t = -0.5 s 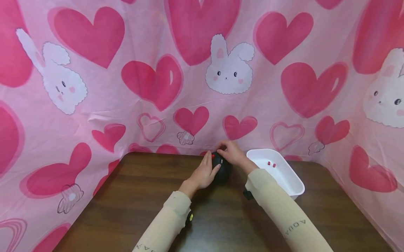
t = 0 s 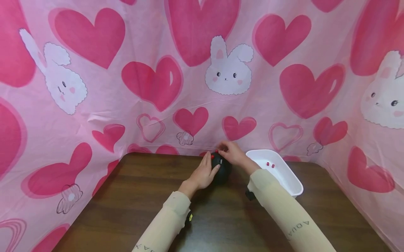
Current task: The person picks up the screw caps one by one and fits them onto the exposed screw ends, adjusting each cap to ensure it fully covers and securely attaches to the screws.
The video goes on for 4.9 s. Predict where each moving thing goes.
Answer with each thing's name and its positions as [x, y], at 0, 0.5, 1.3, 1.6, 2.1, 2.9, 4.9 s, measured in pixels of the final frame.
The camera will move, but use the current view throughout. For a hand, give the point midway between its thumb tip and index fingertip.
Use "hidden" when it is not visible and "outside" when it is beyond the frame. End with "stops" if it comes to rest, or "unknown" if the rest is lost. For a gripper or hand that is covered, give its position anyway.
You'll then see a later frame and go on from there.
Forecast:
right hand: [218, 151] [225, 154] [243, 156] [250, 155] [257, 155] [264, 156] unknown

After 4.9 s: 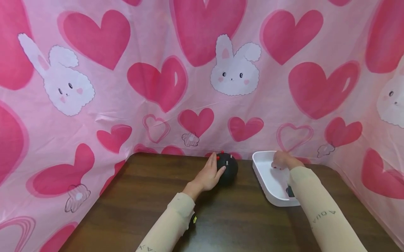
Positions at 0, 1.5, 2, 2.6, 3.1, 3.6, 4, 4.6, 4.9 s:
red screw cap: hidden [268, 174] [262, 172] [259, 162] [256, 157] [249, 154] [244, 150] [237, 152] [234, 153]

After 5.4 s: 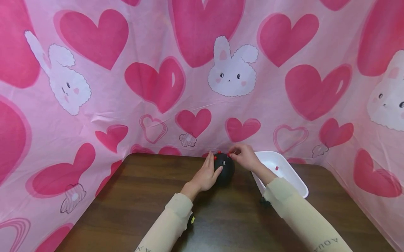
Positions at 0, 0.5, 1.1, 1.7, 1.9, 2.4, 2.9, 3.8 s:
right hand: [229, 154] [228, 156] [230, 157] [237, 159] [240, 159] [247, 157] [255, 156] [266, 159]

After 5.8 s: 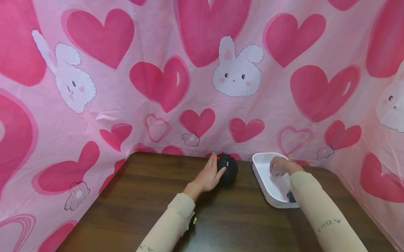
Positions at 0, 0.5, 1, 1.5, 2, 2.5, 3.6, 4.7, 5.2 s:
red screw cap: [272, 173] [267, 176] [262, 174] [261, 169] [260, 164] [256, 158] [244, 156] [230, 161] [228, 163]
right hand: [275, 175] [270, 179] [264, 176] [262, 170] [261, 165] [257, 159] [243, 156] [230, 160] [228, 165]

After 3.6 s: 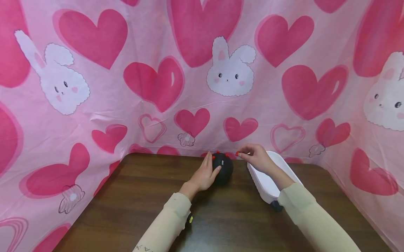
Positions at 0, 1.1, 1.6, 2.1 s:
red screw cap: [238, 154] [225, 159] [223, 162] [223, 162]
right hand: [238, 155] [225, 159] [223, 163] [223, 164]

